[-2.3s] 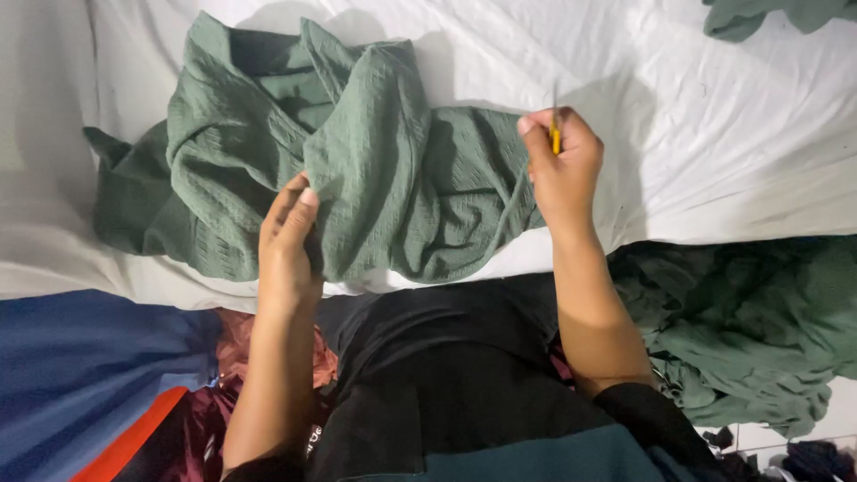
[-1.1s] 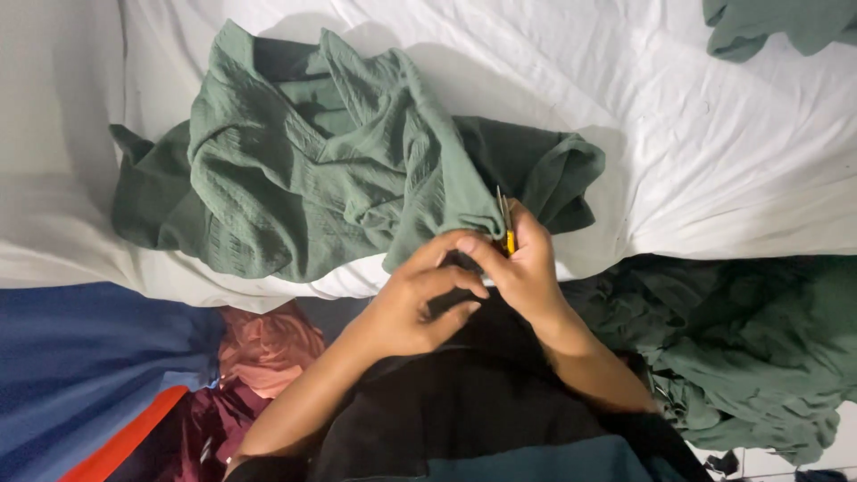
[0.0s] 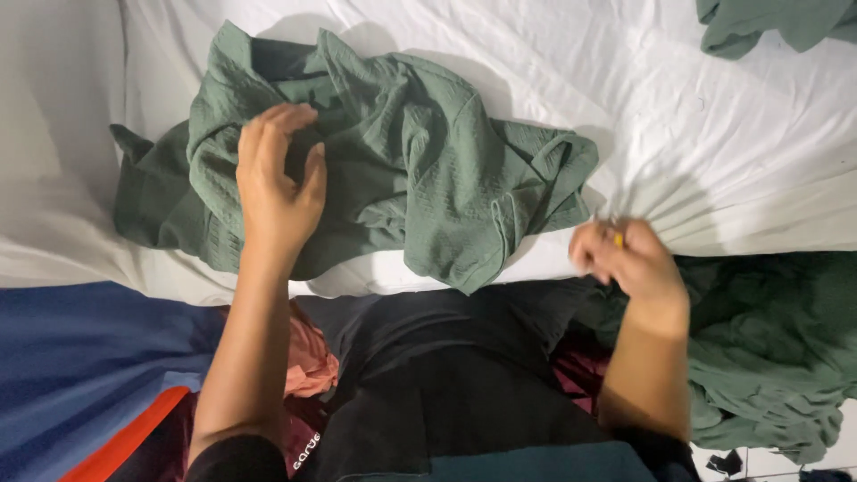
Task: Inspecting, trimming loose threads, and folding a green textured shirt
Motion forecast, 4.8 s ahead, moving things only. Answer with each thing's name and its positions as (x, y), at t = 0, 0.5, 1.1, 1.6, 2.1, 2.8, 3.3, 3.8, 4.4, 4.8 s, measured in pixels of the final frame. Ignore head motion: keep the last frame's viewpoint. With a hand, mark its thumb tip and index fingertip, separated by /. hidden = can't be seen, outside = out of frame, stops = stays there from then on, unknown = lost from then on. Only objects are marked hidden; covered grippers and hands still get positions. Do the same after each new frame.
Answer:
green textured shirt: (362, 161) (362, 161) (306, 163) (327, 169) (328, 166) (344, 169) (388, 85) (391, 112) (391, 128) (392, 142)
yellow thread snips: (617, 237) (511, 115) (529, 107) (524, 122) (528, 125) (533, 141) outside (635, 130) (542, 203) (467, 242)
left hand: (312, 148)/(311, 120) (346, 86)/(308, 20) (417, 140)/(417, 130) (459, 144)/(449, 143) (449, 148)/(442, 145) (251, 109)/(189, 44) (203, 16)/(165, 15) (302, 221)/(284, 154) (288, 237)/(305, 242) (339, 261)/(350, 229)
right hand: (588, 237)/(581, 264) (479, 125)/(491, 102) (497, 120)/(496, 116) (493, 132)/(488, 127) (501, 130)/(493, 124) (496, 150)/(513, 137) outside (600, 144)/(592, 115) (523, 188)/(519, 191) (458, 235)/(445, 223)

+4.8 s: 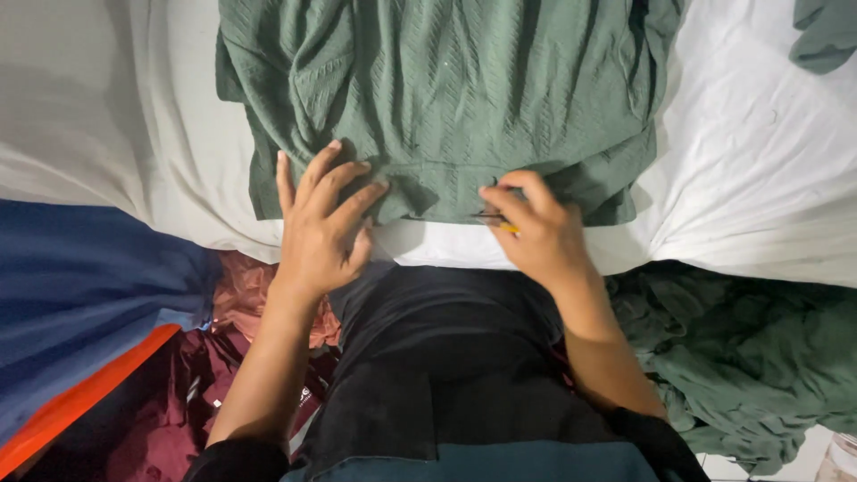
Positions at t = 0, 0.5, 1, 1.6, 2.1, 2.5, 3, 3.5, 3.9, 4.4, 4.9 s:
green textured shirt: (449, 100) (441, 106) (433, 97) (433, 105) (438, 106) (445, 111) (447, 103) (450, 124) (443, 117) (439, 114) (435, 119)
yellow thread snips: (503, 222) (504, 214) (559, 198) (569, 119) (559, 151) (562, 145) (561, 149) (679, 203) (586, 175) (563, 212) (456, 208)
left hand: (371, 222)/(386, 189) (367, 222)/(371, 188) (363, 203)/(357, 207) (322, 77)/(313, 57) (377, 179)/(364, 162) (411, 234)/(411, 233) (372, 168)/(310, 100) (326, 165)/(321, 153) (387, 174)/(389, 150) (385, 176)/(392, 167) (414, 196)/(407, 170)
right hand: (493, 213)/(485, 198) (498, 198)/(487, 181) (533, 186)/(535, 184) (534, 105)/(541, 111) (534, 151)/(550, 133) (534, 140)/(554, 131) (550, 153)/(553, 134) (629, 192)/(639, 184) (550, 154)/(565, 142) (529, 185)/(533, 177) (443, 183)/(440, 185)

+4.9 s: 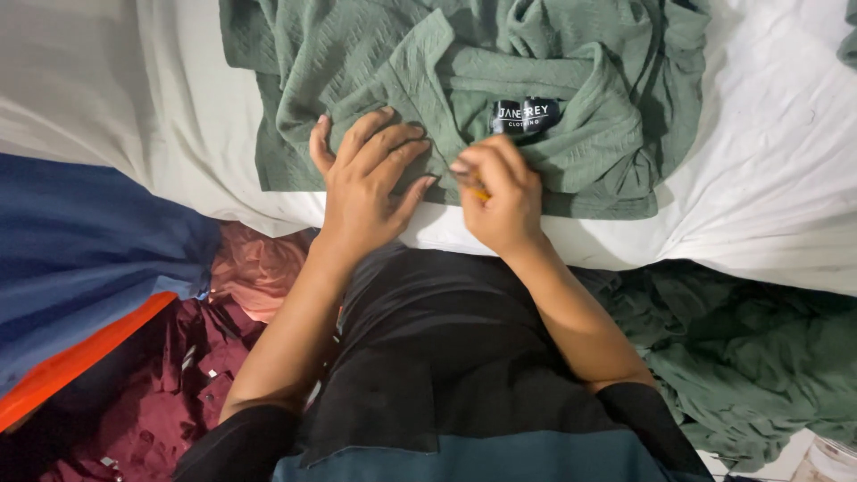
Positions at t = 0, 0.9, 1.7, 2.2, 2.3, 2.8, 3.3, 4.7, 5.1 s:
green textured shirt: (462, 94) (458, 96) (457, 91) (462, 91) (468, 91) (469, 86) (509, 95) (480, 77) (481, 82)
yellow thread snips: (475, 191) (505, 203) (497, 171) (571, 231) (583, 205) (616, 182) (591, 179) (577, 161) (589, 150)
left hand: (434, 176)/(428, 147) (435, 170)/(430, 162) (436, 170)/(432, 156) (459, 163)/(461, 148) (457, 159)/(454, 155) (523, 167)/(524, 136) (552, 32)/(541, 38) (472, 145)/(478, 98) (482, 153)/(490, 80)
right hand: (464, 164)/(461, 166) (485, 174)/(481, 179) (487, 140)/(491, 144) (545, 209)/(539, 207) (559, 186)/(575, 173) (607, 156)/(615, 154) (569, 159)/(591, 140) (550, 141)/(558, 137) (569, 138)/(569, 133)

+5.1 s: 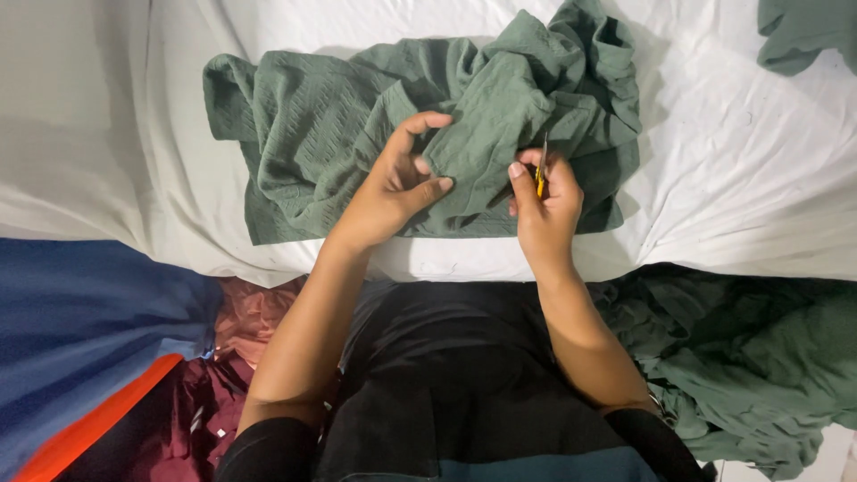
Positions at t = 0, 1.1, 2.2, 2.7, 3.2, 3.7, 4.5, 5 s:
yellow thread snips: (541, 174) (491, 200) (583, 183) (585, 190) (624, 173) (581, 203) (482, 236) (481, 207)
left hand: (445, 188)/(442, 125) (439, 187)/(440, 130) (410, 195)/(427, 186) (340, 156)/(339, 143) (337, 146)/(323, 154) (319, 193)/(340, 217) (366, 229)/(396, 202) (377, 208)/(389, 179)
right hand: (521, 166)/(521, 161) (468, 168)/(468, 170) (553, 162)/(580, 143) (552, 185)/(569, 170) (589, 157)/(590, 145) (562, 192)/(564, 188) (468, 211)/(459, 210) (461, 184)/(462, 188)

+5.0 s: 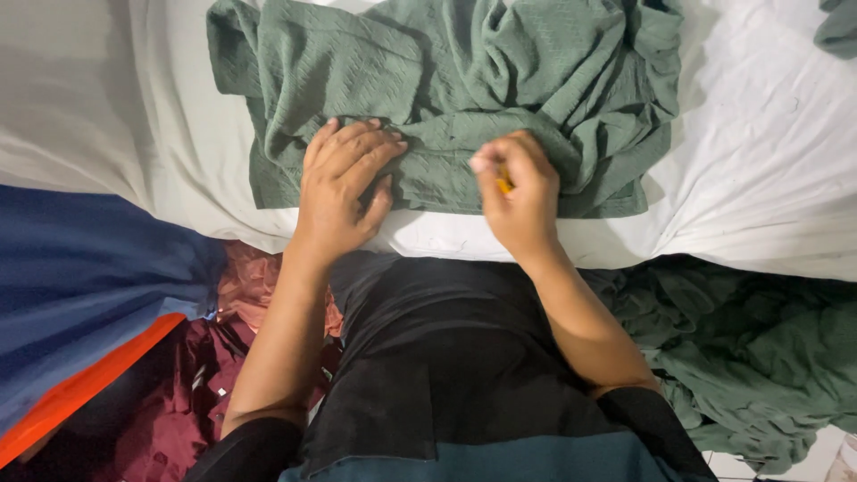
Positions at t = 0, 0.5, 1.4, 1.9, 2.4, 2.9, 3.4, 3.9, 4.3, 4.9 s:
green textured shirt: (449, 104) (452, 104) (451, 101) (461, 100) (463, 102) (460, 102) (461, 117) (451, 83) (441, 83) (438, 88)
yellow thread snips: (502, 182) (475, 203) (556, 233) (540, 207) (608, 235) (626, 186) (757, 92) (631, 118) (602, 84) (514, 31)
left hand: (391, 177)/(406, 146) (396, 176)/(409, 147) (456, 172)/(460, 159) (455, 164)/(443, 168) (399, 239)/(399, 246) (347, 207)/(343, 175) (302, 98)/(292, 108) (299, 116)/(241, 73) (360, 181)/(374, 182) (350, 193)/(352, 177)
right hand: (483, 156)/(483, 160) (472, 178)/(463, 170) (540, 201)/(541, 200) (535, 185)/(531, 186) (594, 213)/(583, 222) (621, 169)/(616, 149) (711, 75)/(721, 93) (616, 101)/(630, 82) (585, 46)/(598, 31) (508, 35)/outside

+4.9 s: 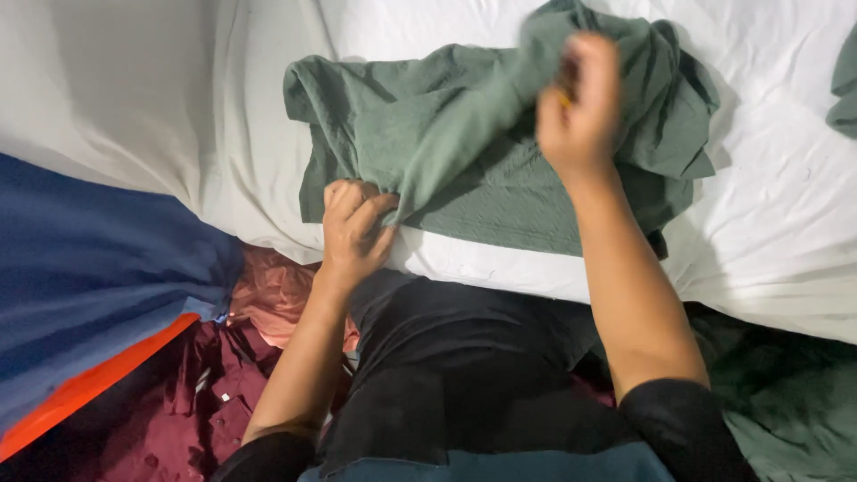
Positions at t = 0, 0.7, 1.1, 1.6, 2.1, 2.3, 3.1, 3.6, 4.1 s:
green textured shirt: (495, 134) (514, 156) (512, 161) (512, 163) (520, 157) (518, 136) (536, 143) (523, 155) (490, 138)
yellow thread snips: (564, 91) (540, 284) (578, 278) (578, 282) (648, 192) (651, 203) (660, 237) (659, 170) (770, 55)
left hand: (394, 217)/(397, 202) (421, 187)/(450, 157) (434, 181)/(427, 154) (435, 136)/(439, 130) (326, 124)/(326, 136) (353, 154)/(363, 163) (404, 268)/(395, 265) (407, 124)/(393, 64) unknown
right hand: (557, 94)/(558, 59) (536, 264)/(545, 252) (574, 254)/(577, 250) (574, 261)/(581, 251) (627, 162)/(639, 161) (704, 18)/(711, 72) (645, 232)/(658, 232) (627, 165)/(677, 120) (746, 31)/(769, 39)

